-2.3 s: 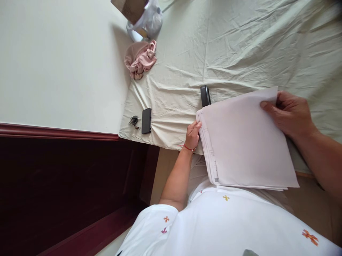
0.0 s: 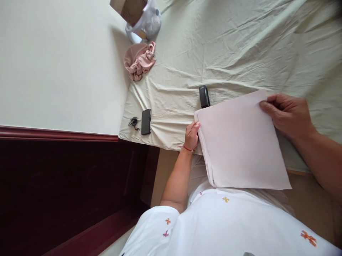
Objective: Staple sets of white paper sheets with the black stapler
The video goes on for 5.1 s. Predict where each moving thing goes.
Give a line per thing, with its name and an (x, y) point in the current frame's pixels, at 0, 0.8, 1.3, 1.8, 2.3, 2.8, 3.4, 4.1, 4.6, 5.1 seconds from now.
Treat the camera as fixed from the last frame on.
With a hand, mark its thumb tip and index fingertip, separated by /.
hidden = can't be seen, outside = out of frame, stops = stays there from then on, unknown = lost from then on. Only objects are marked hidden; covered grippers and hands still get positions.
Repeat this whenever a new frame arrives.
stack of white paper sheets: (240, 143) (240, 143) (237, 145) (236, 142) (239, 135) (239, 137) (236, 124) (227, 115) (223, 118) (208, 112)
left hand: (198, 122)/(201, 122) (199, 121)/(200, 124) (198, 121)/(201, 129) (199, 121)/(200, 129) (194, 120)/(200, 117) (205, 120)/(202, 109) (206, 120)/(205, 119) (200, 124)/(201, 120) (202, 126)/(198, 119) (187, 120)/(193, 118)
right hand: (259, 106)/(260, 107) (258, 105)/(259, 107) (255, 109)/(254, 110) (257, 103)/(258, 100) (252, 108)/(250, 112) (250, 110)/(250, 116) (259, 101)/(259, 110) (252, 109)/(253, 116) (246, 116)/(245, 119) (243, 123)/(249, 124)

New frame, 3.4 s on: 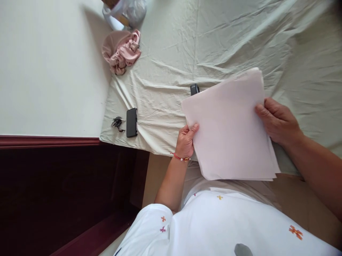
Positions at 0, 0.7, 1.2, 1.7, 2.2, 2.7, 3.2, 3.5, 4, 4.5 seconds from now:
stack of white paper sheets: (230, 128) (220, 118) (216, 121) (200, 115) (201, 118) (215, 77) (209, 80) (211, 63) (217, 98) (229, 120)
left hand: (198, 123)/(197, 121) (192, 128)/(192, 122) (194, 130)/(190, 121) (178, 123)/(184, 120) (187, 132)/(181, 122) (186, 121)/(183, 110) (186, 126)/(183, 118) (185, 125)/(183, 122) (194, 123)/(191, 115) (210, 144)/(211, 138)
right hand: (254, 104)/(252, 113) (247, 113)/(246, 120) (240, 120)/(238, 122) (237, 127)/(242, 127) (240, 129)/(233, 125) (244, 122)/(238, 117) (231, 126)/(234, 124) (229, 116)/(231, 102) (223, 121)/(224, 105) (238, 115)/(238, 121)

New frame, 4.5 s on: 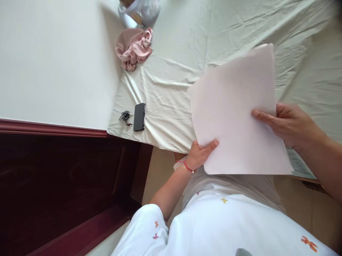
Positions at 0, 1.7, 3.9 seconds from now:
stack of white paper sheets: (239, 117) (257, 144) (257, 145)
left hand: (218, 140)/(218, 136) (201, 111)/(201, 116) (194, 113)/(208, 101)
right hand: (250, 113)/(248, 119) (256, 109)/(254, 112) (265, 111)/(265, 118)

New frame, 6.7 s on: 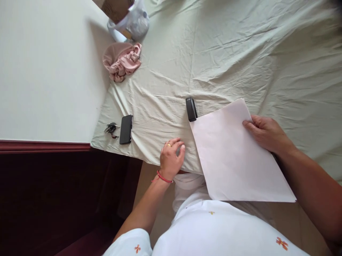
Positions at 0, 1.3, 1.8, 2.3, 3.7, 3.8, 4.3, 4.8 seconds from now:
stack of white paper sheets: (237, 156) (235, 142) (240, 138) (227, 119) (233, 128) stops
black stapler: (191, 110) (193, 97) (201, 84) (197, 80) stops
left hand: (182, 144)/(184, 140) (202, 101)/(192, 111) (205, 76)/(198, 90) (201, 93)/(198, 103) (200, 96)/(200, 100) stops
right hand: (244, 123)/(245, 131) (252, 117)/(249, 115) (253, 107)/(249, 107) (250, 101)/(248, 102) (255, 100)/(259, 95) (256, 101)/(258, 96) (256, 100)/(262, 99) (257, 99)/(262, 99)

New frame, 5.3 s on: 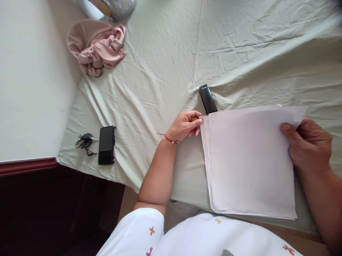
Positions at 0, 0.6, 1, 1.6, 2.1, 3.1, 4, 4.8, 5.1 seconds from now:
right hand: (278, 126)/(282, 125) (278, 126)/(282, 122) (279, 125)/(283, 121) (278, 125)/(284, 119) (277, 126)/(281, 116) (279, 125)/(285, 121) (282, 124)/(287, 123) (277, 126)/(283, 125) (276, 126)/(280, 127)

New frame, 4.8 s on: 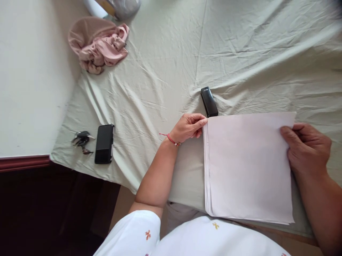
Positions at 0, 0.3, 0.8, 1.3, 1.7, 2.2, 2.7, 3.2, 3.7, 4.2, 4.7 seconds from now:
stack of white paper sheets: (249, 167) (248, 167) (247, 169) (246, 163) (251, 150) (241, 141) (257, 121) (253, 120) (235, 123) (235, 122) (240, 113)
left hand: (214, 121)/(206, 127) (213, 120)/(205, 127) (215, 125)/(208, 127) (213, 120)/(210, 122) (218, 114)/(220, 118) (216, 110)/(218, 118) (219, 113)/(220, 118) (216, 111)/(220, 111) (222, 121)/(221, 127) (224, 128)/(225, 121) (221, 133)/(222, 128)
right hand: (277, 130)/(282, 130) (275, 130)/(278, 131) (274, 130)/(274, 130) (278, 131)/(281, 114) (275, 130)/(276, 122) (274, 132)/(268, 129) (287, 129)/(289, 138) (274, 132)/(274, 125) (243, 163)/(271, 133) (229, 169)/(226, 154) (262, 139)/(282, 118)

